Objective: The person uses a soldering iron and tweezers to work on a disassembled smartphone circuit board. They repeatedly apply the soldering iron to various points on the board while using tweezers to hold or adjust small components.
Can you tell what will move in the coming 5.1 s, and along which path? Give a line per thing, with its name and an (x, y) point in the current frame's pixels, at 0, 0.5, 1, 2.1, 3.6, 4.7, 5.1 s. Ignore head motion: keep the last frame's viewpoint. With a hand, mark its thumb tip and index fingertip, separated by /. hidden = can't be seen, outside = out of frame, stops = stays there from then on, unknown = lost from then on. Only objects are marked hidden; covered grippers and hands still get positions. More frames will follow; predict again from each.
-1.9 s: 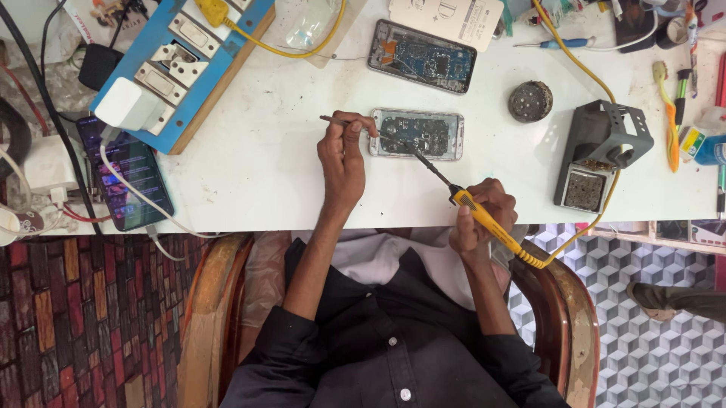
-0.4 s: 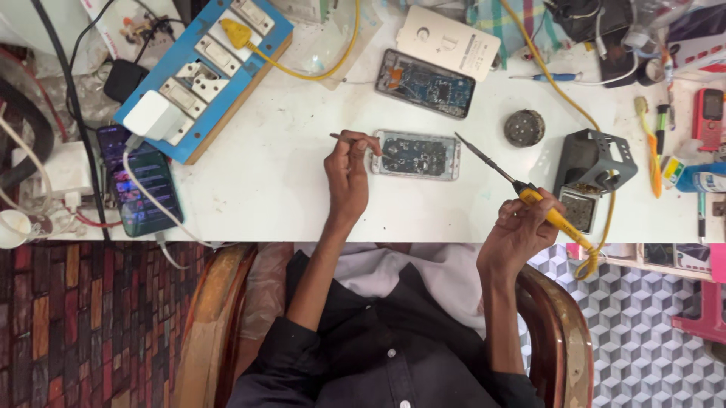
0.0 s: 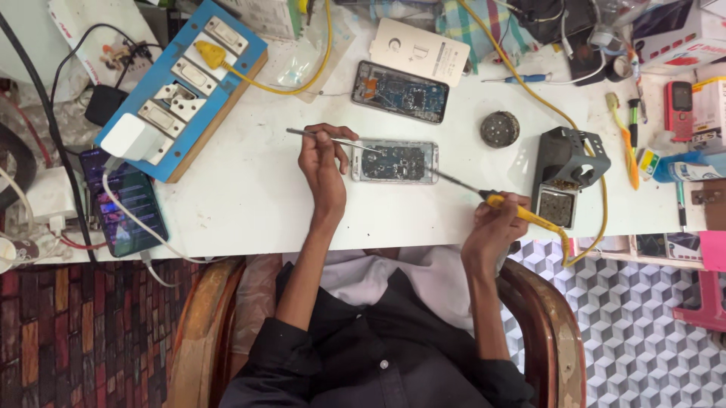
yellow soldering iron: (499, 202) (489, 203) (491, 204) (491, 204) (488, 206) (465, 224) (464, 227)
metal tweezers: (334, 139) (359, 140) (351, 135) (365, 144) (374, 151) stops
left hand: (322, 128)/(337, 131) (354, 128)/(367, 132) (354, 129)/(365, 133) (364, 131)/(377, 132) (380, 146)/(391, 152) stops
right hand: (520, 194)/(505, 198) (504, 191)/(493, 200) (507, 192)/(495, 199) (511, 194)/(494, 198) (502, 197)/(493, 207) (471, 216)/(473, 226) (470, 220)/(473, 227)

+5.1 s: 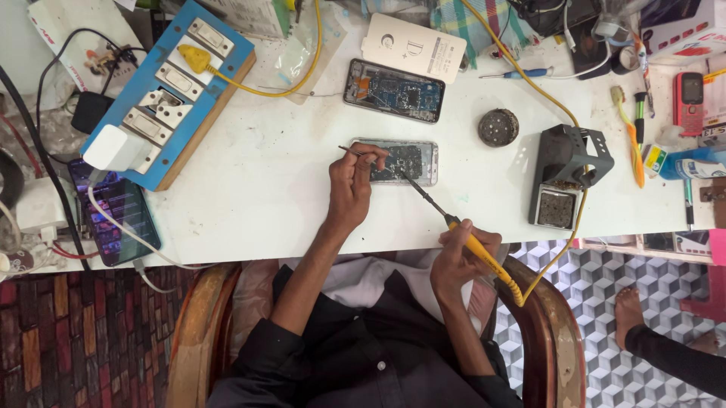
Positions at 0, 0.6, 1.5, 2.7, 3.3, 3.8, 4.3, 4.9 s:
yellow soldering iron: (461, 230) (463, 230) (474, 218) (491, 197) (484, 187) (498, 183) (481, 184) (495, 186)
metal tweezers: (363, 158) (363, 157) (360, 156) (314, 148) (329, 145) stops
left hand: (371, 152)/(385, 155) (370, 151)/(384, 155) (368, 151)/(384, 155) (316, 138)/(333, 139) (330, 136)/(346, 135) (327, 140)/(342, 140) (332, 139)/(347, 140) (333, 140)/(348, 143)
right hand: (467, 223)/(470, 230) (469, 223)/(470, 230) (487, 212)/(476, 220) (522, 200)/(494, 191) (515, 190)/(486, 181) (535, 188)/(502, 173) (502, 175)/(486, 182) (519, 182)/(499, 181)

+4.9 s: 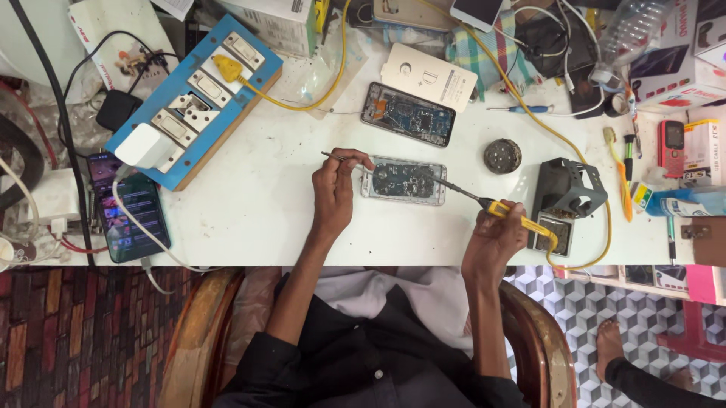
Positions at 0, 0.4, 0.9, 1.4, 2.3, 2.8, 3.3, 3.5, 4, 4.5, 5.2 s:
yellow soldering iron: (499, 210) (486, 201) (475, 199) (469, 200) (469, 203) (472, 201) (471, 208) (467, 210) (477, 212) (500, 227) (496, 223)
metal tweezers: (347, 162) (347, 162) (345, 162) (345, 162) (344, 161) (345, 161) (343, 161) (342, 161) (344, 160) (335, 153) (380, 169)
left hand: (352, 155)/(364, 159) (350, 156)/(364, 160) (351, 156)/(364, 158) (350, 155)/(364, 158) (350, 155)/(364, 160) (351, 155)/(364, 159) (349, 154)/(364, 159) (350, 154)/(364, 159) (349, 155)/(362, 159) (336, 140)/(352, 145) (383, 161)/(395, 165)
right hand: (522, 207)/(504, 205) (506, 191)/(495, 197) (492, 190)/(485, 193) (485, 195)/(479, 195) (482, 200)/(479, 199) (489, 190)/(481, 195) (487, 199)/(482, 203) (482, 204)/(480, 206) (496, 206)/(488, 209) (523, 218)/(516, 220) (520, 212)/(512, 217)

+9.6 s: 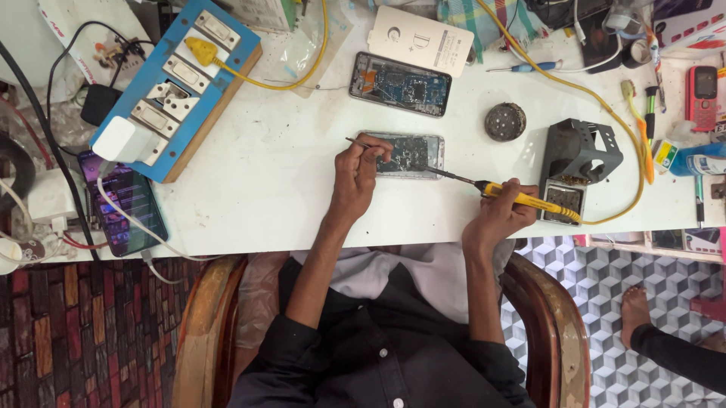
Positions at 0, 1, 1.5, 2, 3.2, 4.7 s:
yellow soldering iron: (497, 190) (481, 209) (484, 202) (495, 175) (501, 183) (497, 180)
right hand: (519, 176)/(508, 190) (499, 201)/(490, 212) (504, 193)/(488, 204) (515, 161)/(503, 179) (523, 165)/(512, 185) (518, 165)/(506, 179)

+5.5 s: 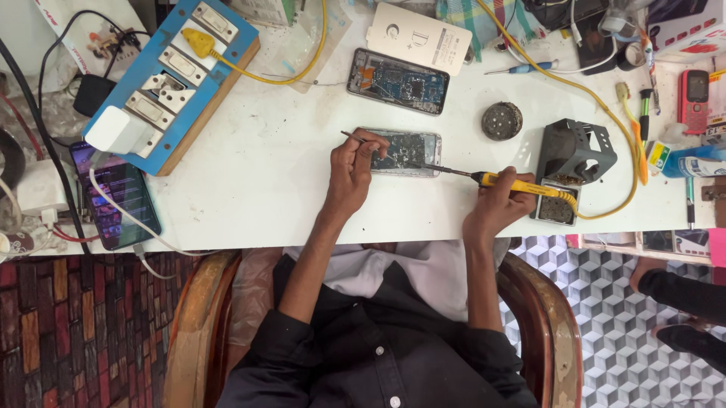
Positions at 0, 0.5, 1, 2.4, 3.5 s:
metal tweezers: (364, 143) (366, 140) (368, 140) (333, 141) (333, 141)
left hand: (375, 137)/(388, 145) (375, 135)/(388, 144) (375, 133)/(388, 142) (328, 167)/(368, 147) outside

